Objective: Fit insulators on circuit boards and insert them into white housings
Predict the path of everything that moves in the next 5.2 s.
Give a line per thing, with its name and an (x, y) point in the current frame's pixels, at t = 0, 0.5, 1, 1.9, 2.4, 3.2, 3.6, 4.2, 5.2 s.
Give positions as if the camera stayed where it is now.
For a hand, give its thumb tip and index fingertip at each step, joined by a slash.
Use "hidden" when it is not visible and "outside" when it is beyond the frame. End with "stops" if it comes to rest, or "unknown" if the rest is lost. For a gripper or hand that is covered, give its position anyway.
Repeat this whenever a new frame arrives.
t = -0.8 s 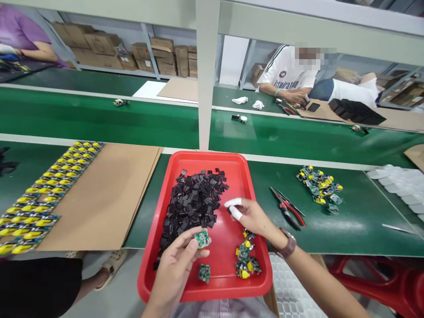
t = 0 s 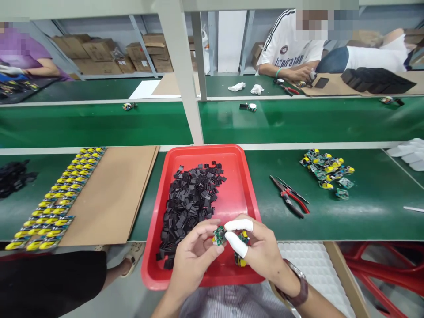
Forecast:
green circuit board with yellow transformer: (219, 236) (220, 235) (219, 238) (223, 238) (222, 239) (224, 254) (223, 248) (223, 244) (344, 174)
left hand: (222, 246)/(218, 230) (222, 250)/(218, 233) (221, 249)/(218, 233) (225, 251)/(221, 233) (225, 252)/(221, 237) (234, 270)/(225, 249) (228, 262)/(223, 245) (219, 250)/(224, 233) unknown
right hand: (230, 234)/(224, 229) (229, 239)/(225, 240) (227, 239)/(225, 238) (232, 240)/(225, 237) (230, 244)/(222, 238) (235, 255)/(231, 247) (232, 252)/(227, 248) (230, 256)/(227, 237) (336, 167)/(334, 167)

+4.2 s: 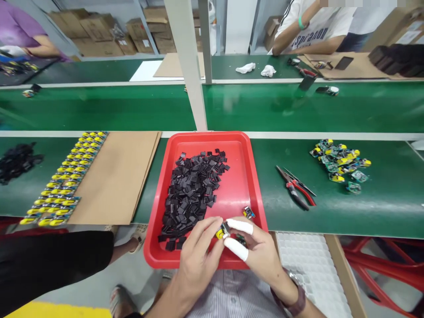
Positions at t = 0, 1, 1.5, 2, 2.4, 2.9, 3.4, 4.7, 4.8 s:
green circuit board with yellow transformer: (223, 231) (357, 166) hidden hidden hidden hidden hidden hidden hidden
green circuit board with yellow transformer: hidden hidden hidden (206, 230) (210, 233) (196, 222) (215, 219) (216, 227) (216, 226)
small black insulator: hidden hidden hidden hidden hidden (222, 189) hidden (223, 222) (223, 222)
right hand: (228, 242)/(227, 224) (350, 158)/(347, 158) (323, 158)/(352, 145) (331, 158)/(351, 145) (232, 173)/(226, 169) (221, 187)/(218, 185) (224, 216)/(223, 215) (227, 226)/(223, 220) (228, 225)/(225, 218)

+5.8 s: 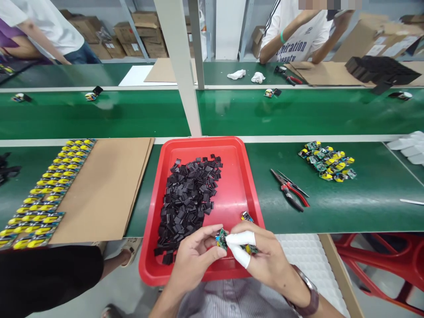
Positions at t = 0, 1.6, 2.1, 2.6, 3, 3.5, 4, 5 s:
green circuit board with yellow transformer: (221, 238) (222, 237) (361, 164) hidden hidden hidden hidden hidden
green circuit board with yellow transformer: hidden hidden hidden hidden hidden (228, 232) (224, 225) (215, 237)
small black insulator: hidden hidden hidden hidden hidden (219, 204) (231, 200) (233, 231)
left hand: (225, 250)/(221, 228) (219, 241)/(225, 228) unknown
right hand: (233, 248)/(223, 243) (224, 248)/(222, 233) (356, 151)/(353, 148) (293, 181)/(288, 171) (211, 210)/(213, 210) (221, 207)/(215, 203) (233, 203)/(228, 197) (239, 233)/(235, 228)

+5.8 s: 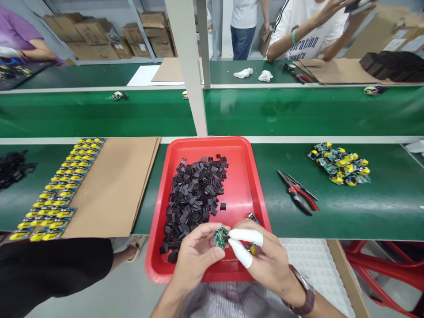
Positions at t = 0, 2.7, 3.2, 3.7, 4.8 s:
green circuit board with yellow transformer: hidden (244, 246) (206, 234) (212, 225) (225, 229)
small black insulator: hidden hidden hidden (242, 212) (238, 230)
left hand: (224, 250)/(221, 227) (242, 251)/(245, 247) (205, 236)/(203, 217) (207, 222)/(211, 214) (225, 234)/(226, 215)
right hand: (235, 244)/(229, 236) (294, 191)/(288, 182) (223, 209)/(218, 208) (240, 217)/(241, 210) (242, 234)/(240, 228)

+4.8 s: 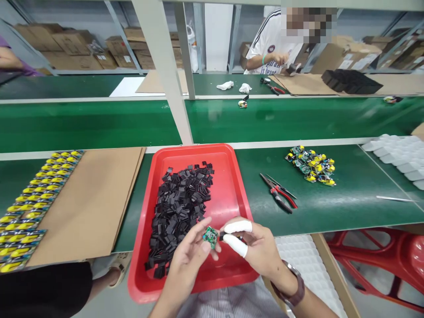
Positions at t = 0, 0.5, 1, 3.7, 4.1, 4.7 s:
green circuit board with yellow transformer: (211, 236) (213, 240) (216, 244) (331, 160) hidden hidden
left hand: (209, 241)/(212, 222) (215, 253)/(212, 229) (220, 255)/(218, 232) unknown
right hand: (226, 239)/(224, 233) (225, 241)/(223, 232) (227, 249)/(219, 245) (339, 151)/(339, 150) (299, 177)/(295, 170) (212, 200)/(211, 200)

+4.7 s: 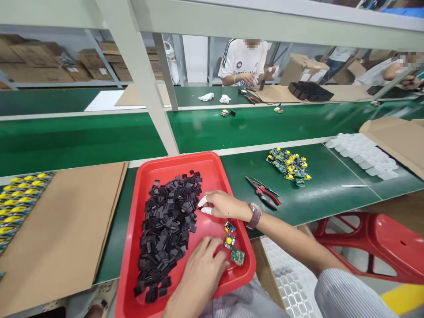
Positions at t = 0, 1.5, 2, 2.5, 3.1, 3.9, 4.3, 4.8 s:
green circuit board with yellow transformer: hidden hidden hidden hidden (202, 240) (209, 245) (211, 244) (214, 245)
small black insulator: hidden hidden hidden (240, 227) (209, 238) (212, 239) hidden hidden

